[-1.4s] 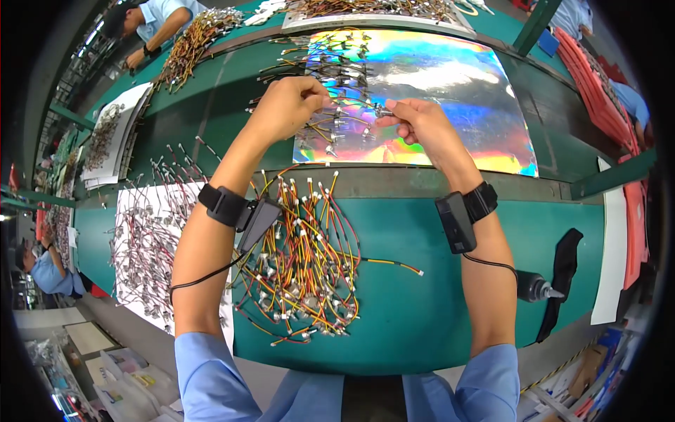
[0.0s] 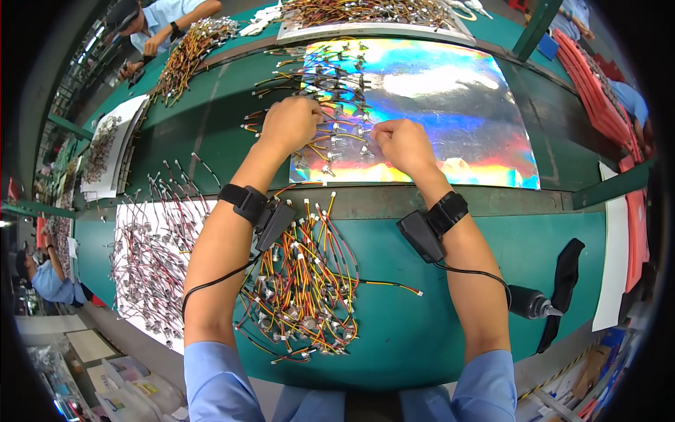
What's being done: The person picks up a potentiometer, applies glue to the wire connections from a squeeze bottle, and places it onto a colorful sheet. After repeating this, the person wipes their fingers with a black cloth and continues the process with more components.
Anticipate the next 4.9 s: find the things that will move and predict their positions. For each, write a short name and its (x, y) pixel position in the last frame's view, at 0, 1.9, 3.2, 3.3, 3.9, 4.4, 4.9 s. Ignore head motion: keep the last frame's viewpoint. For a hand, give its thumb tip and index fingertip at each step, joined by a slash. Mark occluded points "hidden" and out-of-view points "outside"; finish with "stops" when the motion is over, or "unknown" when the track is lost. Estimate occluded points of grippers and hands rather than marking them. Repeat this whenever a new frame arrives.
left hand: (317, 118)/(316, 117) outside/(458, 390) (452, 386)/(490, 368) (451, 398)/(489, 366) (449, 421)/(478, 371) unknown
right hand: (380, 134)/(380, 133) (470, 370)/(448, 367) (489, 392)/(497, 377) (485, 390)/(492, 376) (488, 387)/(477, 384) (487, 386)/(473, 387) (482, 385)/(470, 382)

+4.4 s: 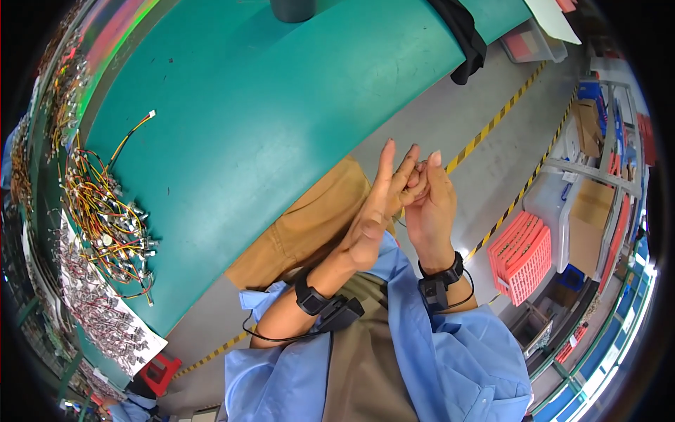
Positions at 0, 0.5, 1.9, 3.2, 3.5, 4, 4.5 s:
right hand: (442, 158)/(421, 171) (432, 160)/(410, 168) (415, 194)/(402, 186) (444, 192)/(406, 179) (434, 199)/(408, 188) (424, 222)/(404, 187) (442, 240)/(405, 180)

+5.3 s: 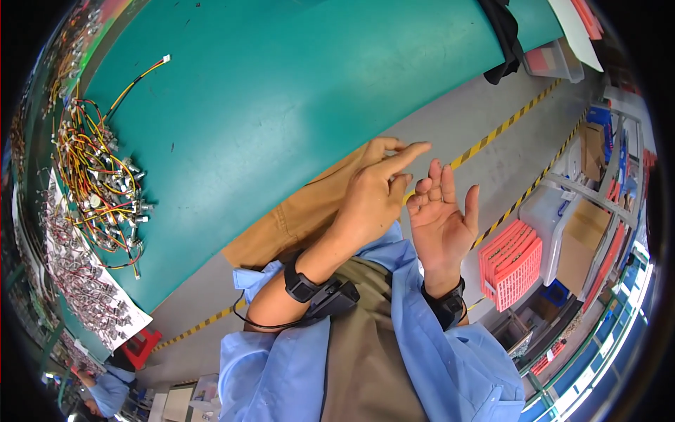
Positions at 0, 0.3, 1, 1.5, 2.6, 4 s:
left hand: (408, 170)/(413, 162) (408, 178)/(410, 155) (422, 182)/(425, 179) (416, 163)/(416, 163) (225, 247)/(228, 244) (93, 214)/(89, 212)
right hand: (476, 188)/(448, 167) (471, 192)/(446, 167) (476, 199)/(458, 167) (529, 125)/(505, 138) outside outside

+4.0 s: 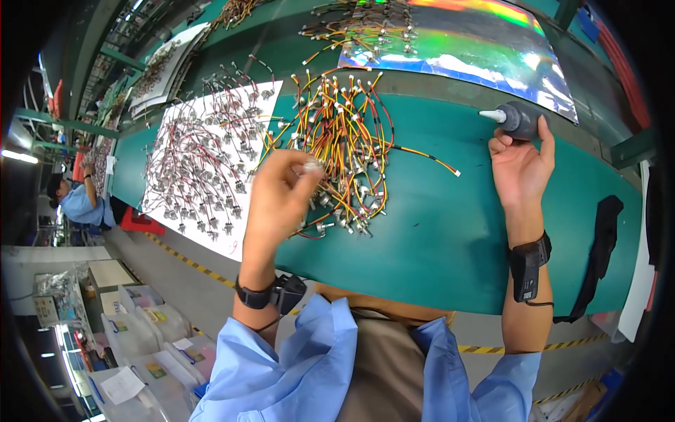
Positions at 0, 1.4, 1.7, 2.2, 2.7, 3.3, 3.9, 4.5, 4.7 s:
dark gray squeeze glue bottle: (518, 119) (536, 147) (503, 148) (491, 143) (525, 138) (536, 194) (526, 200) stops
potentiometer with yellow and red wires: (312, 167) (405, 155) (419, 172) (425, 164) (407, 153) (406, 147) (409, 151) stops
left hand: (314, 174)/(307, 165) (405, 162)/(410, 141) (411, 175)/(420, 163) (416, 168)/(422, 152) (409, 165)/(412, 144) (403, 154)/(402, 138) (405, 160)/(404, 143) stops
right hand: (541, 121)/(516, 108) (567, 141)/(520, 106) (544, 142)/(495, 112) (534, 137)/(490, 113) (560, 141)/(525, 109) (529, 252)/(557, 138) (490, 239)/(556, 153) (485, 237)/(553, 151) (480, 237)/(551, 151)

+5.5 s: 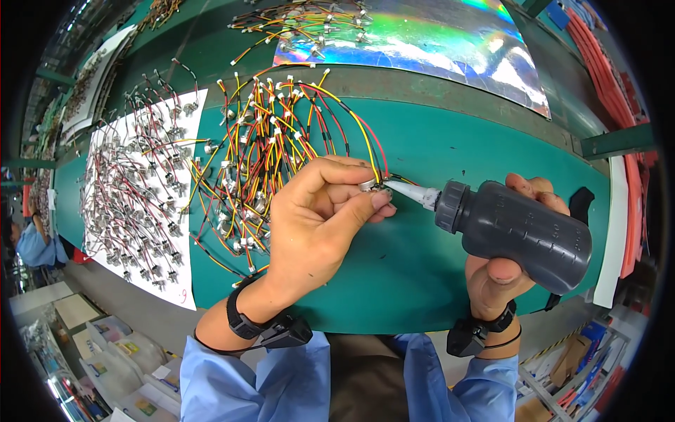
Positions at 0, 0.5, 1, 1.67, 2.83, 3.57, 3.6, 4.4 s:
dark gray squeeze glue bottle: (514, 230) (516, 225) (514, 186) (509, 146) (505, 184) (509, 187) (509, 187) (501, 153)
potentiometer with yellow and red wires: (373, 187) (374, 184) (373, 183) (362, 174) (368, 181) (366, 180) stops
left hand: (372, 198)/(369, 178) (372, 197)/(368, 178) (371, 194)/(367, 172) (361, 184)/(352, 165) (370, 195)/(362, 174) (367, 195)/(359, 173) (367, 195)/(359, 173) (359, 188)/(355, 167)
right hand: (477, 289)/(549, 183) (490, 276)/(547, 175) (522, 216)/(542, 155) (542, 142)/(511, 128) (527, 207)/(514, 137) (527, 214)/(517, 138) (527, 214)/(517, 139) (528, 152)/(501, 134)

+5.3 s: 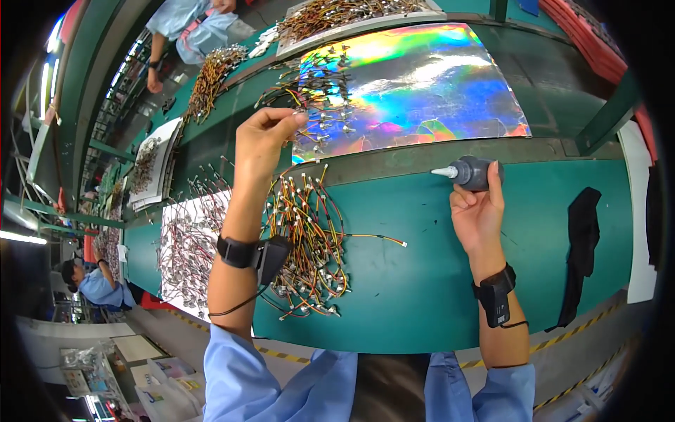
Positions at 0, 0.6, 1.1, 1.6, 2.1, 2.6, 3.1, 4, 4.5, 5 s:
dark gray squeeze glue bottle: (474, 174) (470, 174) (470, 169) (476, 167) (469, 172) (461, 181) (466, 183) (444, 251) stops
potentiometer with yellow and red wires: (298, 115) (344, 137) hidden hidden hidden hidden hidden hidden hidden hidden
potentiometer with yellow and red wires: (332, 309) (332, 309) (332, 309) (332, 309) (324, 307) (272, 247) (291, 246) (356, 240) stops
left hand: (303, 121)/(297, 120) (345, 139)/(334, 141) (316, 149)/(304, 144) (291, 331)/(286, 326) (328, 306)/(320, 302) (270, 253)/(267, 251) (281, 239)/(286, 232) (361, 245)/(357, 232) stops
right hand: (495, 164)/(479, 166) (493, 164)/(474, 166) (493, 159)/(472, 161) (496, 162)/(475, 153) (492, 164)/(471, 159) (487, 168)/(465, 170) (493, 174)/(469, 169) (432, 286)/(471, 201) (420, 289)/(472, 203) (421, 287)/(470, 202)

